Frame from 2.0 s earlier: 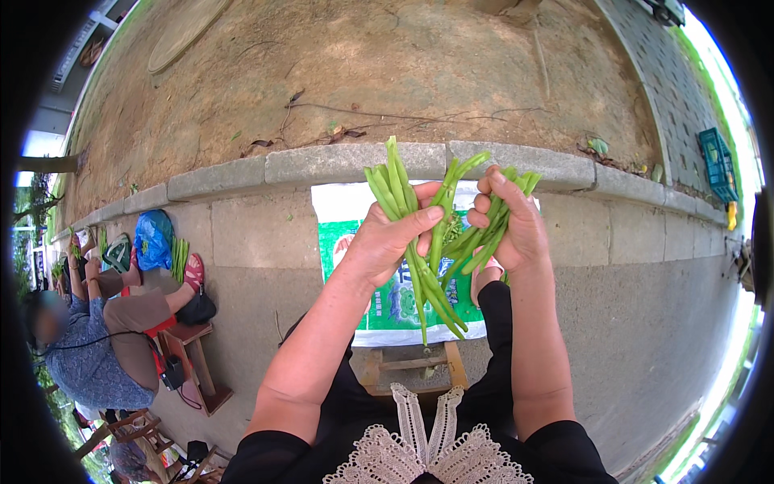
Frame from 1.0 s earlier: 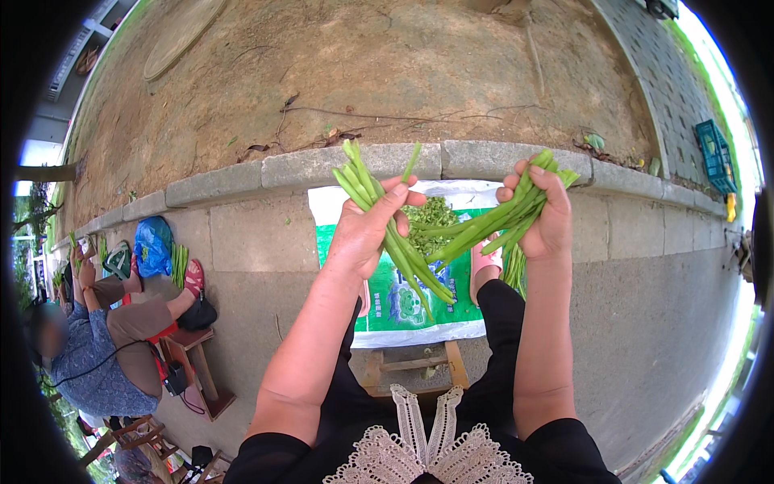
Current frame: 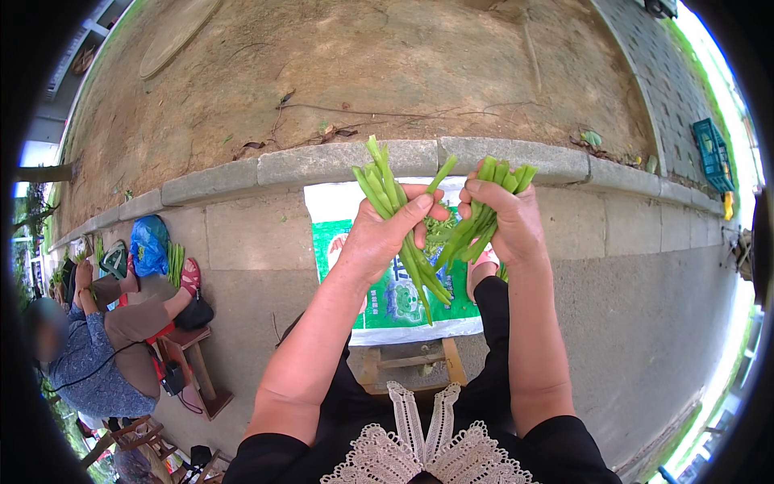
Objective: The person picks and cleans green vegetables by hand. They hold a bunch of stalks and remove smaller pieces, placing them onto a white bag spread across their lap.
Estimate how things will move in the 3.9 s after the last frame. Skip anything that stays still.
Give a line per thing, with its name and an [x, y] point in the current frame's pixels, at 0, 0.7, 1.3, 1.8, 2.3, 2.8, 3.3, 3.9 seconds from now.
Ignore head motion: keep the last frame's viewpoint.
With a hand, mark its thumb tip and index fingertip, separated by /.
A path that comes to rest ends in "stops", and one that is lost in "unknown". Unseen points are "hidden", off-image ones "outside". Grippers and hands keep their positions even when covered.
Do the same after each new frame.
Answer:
bunch of green stalks: [400, 226] [398, 226] [403, 217] [391, 213] [404, 209] [389, 213] [406, 215] [386, 218]
bunch of green stalks: [486, 209] [496, 209] [483, 207] [492, 206] [475, 208] [488, 206] [471, 214] [482, 210]
left hand: [430, 196]/[438, 195] [432, 205]/[433, 207] [430, 213]/[431, 215] [429, 202]/[423, 193] [428, 209]/[431, 211] [422, 198]/[418, 188] [436, 209]/[437, 210] [413, 192]/[416, 191]
right hand: [474, 184]/[475, 173] [488, 173]/[491, 166] [462, 185]/[467, 173] [483, 171]/[488, 169] [451, 190]/[455, 176] [474, 177]/[478, 162] [449, 192]/[449, 179] [459, 185]/[461, 174]

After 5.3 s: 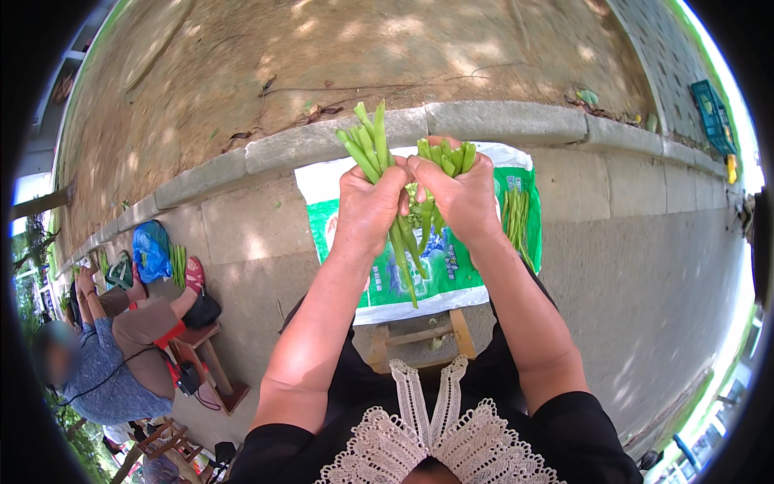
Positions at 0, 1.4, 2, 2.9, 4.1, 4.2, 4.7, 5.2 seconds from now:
bunch of green stalks: [387, 194] [393, 191] [361, 180] [394, 197] [402, 191] [411, 199] [480, 173] [483, 171]
bunch of green stalks: [440, 181] [460, 182] [590, 174] [513, 217] [523, 226] stops
left hand: [407, 168]/[415, 168] [428, 172]/[427, 165] [383, 144]/[389, 144] [408, 185]/[408, 184] [431, 175]/[433, 185] [446, 196]/[443, 201] [446, 236]/[432, 231] [429, 194]/[422, 161]
right hand: [411, 158]/[417, 152] [451, 158]/[449, 120] [618, 144]/[619, 142] [506, 200]/[513, 200] [419, 173]/[410, 175] [410, 190]/[404, 174] [517, 112]/[507, 122] [496, 114]/[484, 120]

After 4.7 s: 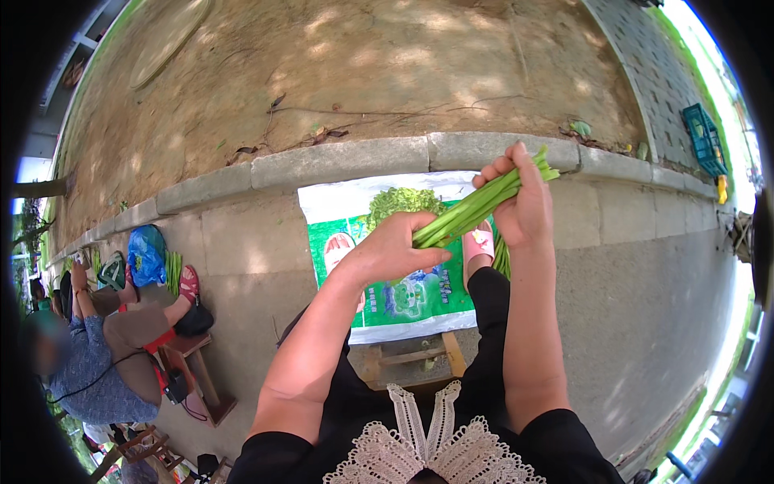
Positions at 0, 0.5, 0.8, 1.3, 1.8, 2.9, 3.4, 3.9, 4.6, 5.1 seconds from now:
bunch of green stalks: [481, 202] [484, 200] [469, 195] [439, 213] [456, 201] [455, 207] [458, 216] [488, 213] [458, 211] [456, 217]
left hand: [448, 259]/[435, 253] [435, 219]/[428, 188] [454, 224]/[451, 207] [438, 210]/[455, 231] [406, 199]/[405, 188] [404, 209]/[405, 202] [401, 198]/[403, 198] [376, 174]/[383, 178] [408, 192]/[413, 163] [411, 206]/[414, 193]
right hand: [518, 147]/[507, 156] [499, 149]/[488, 153] [462, 159]/[450, 166] [443, 193]/[427, 174] [435, 193]/[434, 186] [446, 205]/[450, 197] [436, 213]/[444, 215] [462, 197]/[466, 202] [452, 211]/[457, 201] [453, 219]/[454, 206]

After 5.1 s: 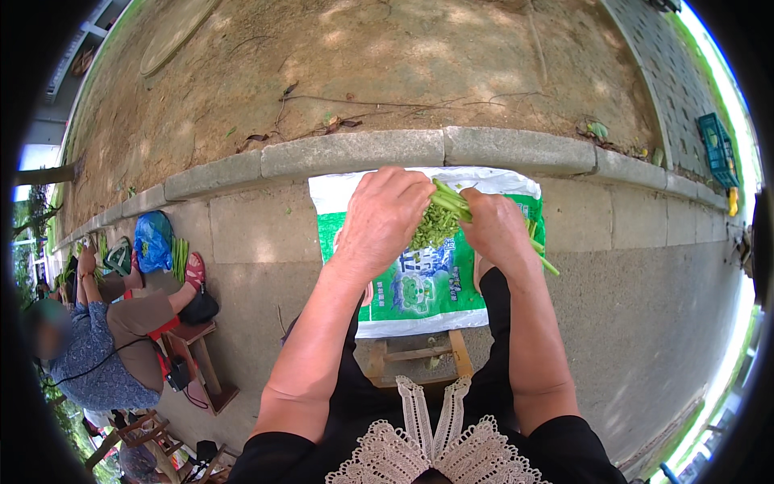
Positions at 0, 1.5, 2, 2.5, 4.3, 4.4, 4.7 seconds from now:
bunch of green stalks: [472, 215] [491, 208] [517, 194] [529, 191] [485, 195] [485, 197] [481, 202]
left hand: [426, 203]/[430, 189] [458, 207]/[452, 185] [454, 244]/[452, 223] [431, 213]/[437, 204] [470, 231]/[466, 222] [468, 226]/[467, 220] [458, 210]/[466, 210]
right hand: [468, 217]/[469, 204] [494, 168]/[483, 164] [580, 153]/[572, 154] [593, 158]/[582, 159] [487, 164]/[471, 159] [488, 164]/[472, 158] [494, 162]/[473, 150]

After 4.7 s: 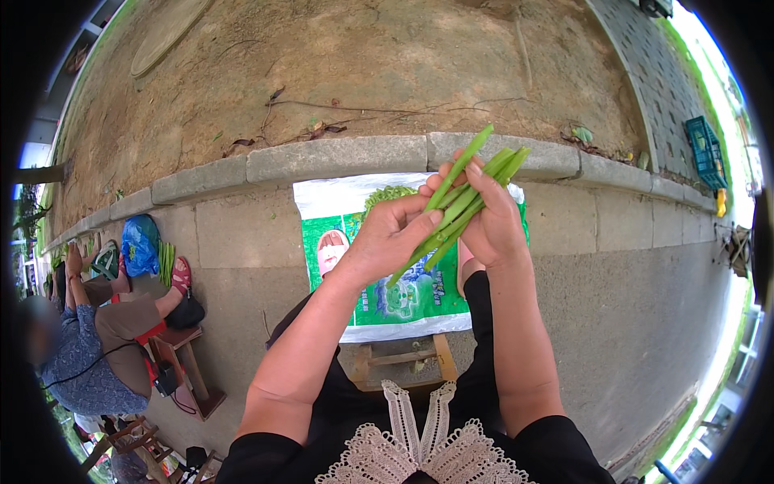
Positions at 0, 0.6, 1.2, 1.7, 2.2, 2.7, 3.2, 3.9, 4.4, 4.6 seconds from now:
bunch of green stalks: [461, 207] [458, 202] [425, 204] [360, 183] [352, 178] [356, 183] [368, 185] [372, 194] [378, 203] [390, 207]
single long green stalk: hidden hidden hidden hidden hidden hidden hidden [435, 218] [473, 187] [465, 187]
left hand: [438, 216]/[446, 215] [434, 210]/[436, 204] [442, 238]/[439, 211] [364, 175]/[370, 157] [355, 178]/[366, 154] [362, 162]/[372, 156] [381, 162]/[399, 158] [366, 152]/[398, 160] [397, 174]/[408, 184] [411, 182]/[420, 193]
right hand: [473, 167]/[453, 156] [470, 165]/[453, 150] [407, 209]/[414, 178] [462, 172]/[465, 152] [393, 231]/[405, 184] [394, 234]/[402, 209] [407, 225]/[411, 216] [432, 198]/[422, 217] [474, 163]/[462, 163] [468, 164]/[456, 166]

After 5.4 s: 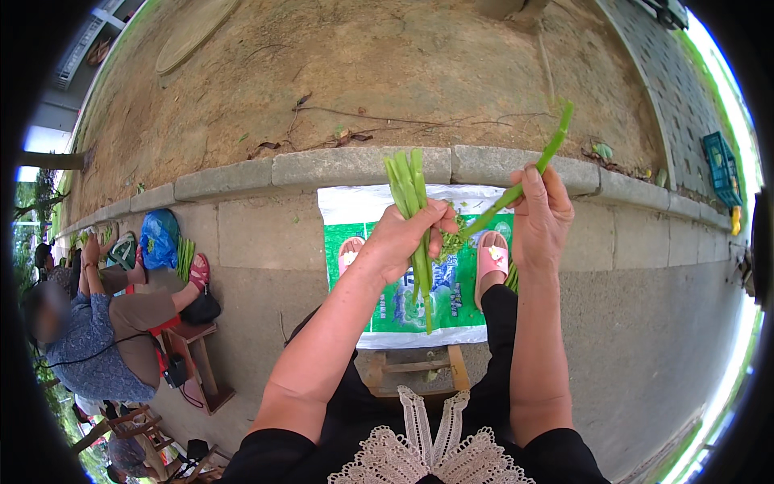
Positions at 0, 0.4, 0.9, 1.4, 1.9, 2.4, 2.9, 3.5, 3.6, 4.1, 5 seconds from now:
bunch of green stalks: [416, 224] [423, 229] [415, 214] [402, 214] [380, 220] [414, 209] [426, 220] [424, 208] [418, 208] [414, 214] [416, 219]
single long green stalk: [527, 179] [519, 202] [445, 249] hidden hidden hidden hidden hidden hidden hidden hidden
a few thin green stalks: hidden hidden hidden hidden hidden [526, 277] [544, 281] [451, 198] [444, 200] [444, 211] [442, 212]
left hand: [443, 203]/[448, 214] [438, 192]/[458, 215] [431, 188]/[451, 202] [407, 175]/[423, 192] [371, 173]/[380, 184] [416, 182]/[419, 193] [439, 204]/[439, 212] [444, 200]/[447, 200] [441, 202]/[440, 199] [434, 221]/[435, 220] [430, 219]/[433, 217]
right hand: [529, 174]/[526, 161] [498, 205]/[507, 186] [441, 246]/[433, 244] [533, 208]/[535, 194] [556, 268]/[553, 265] [516, 282]/[529, 277] [542, 289]/[540, 292] [453, 227]/[451, 222] [445, 228]/[445, 221] [479, 205]/[477, 200] [467, 197]/[456, 201]

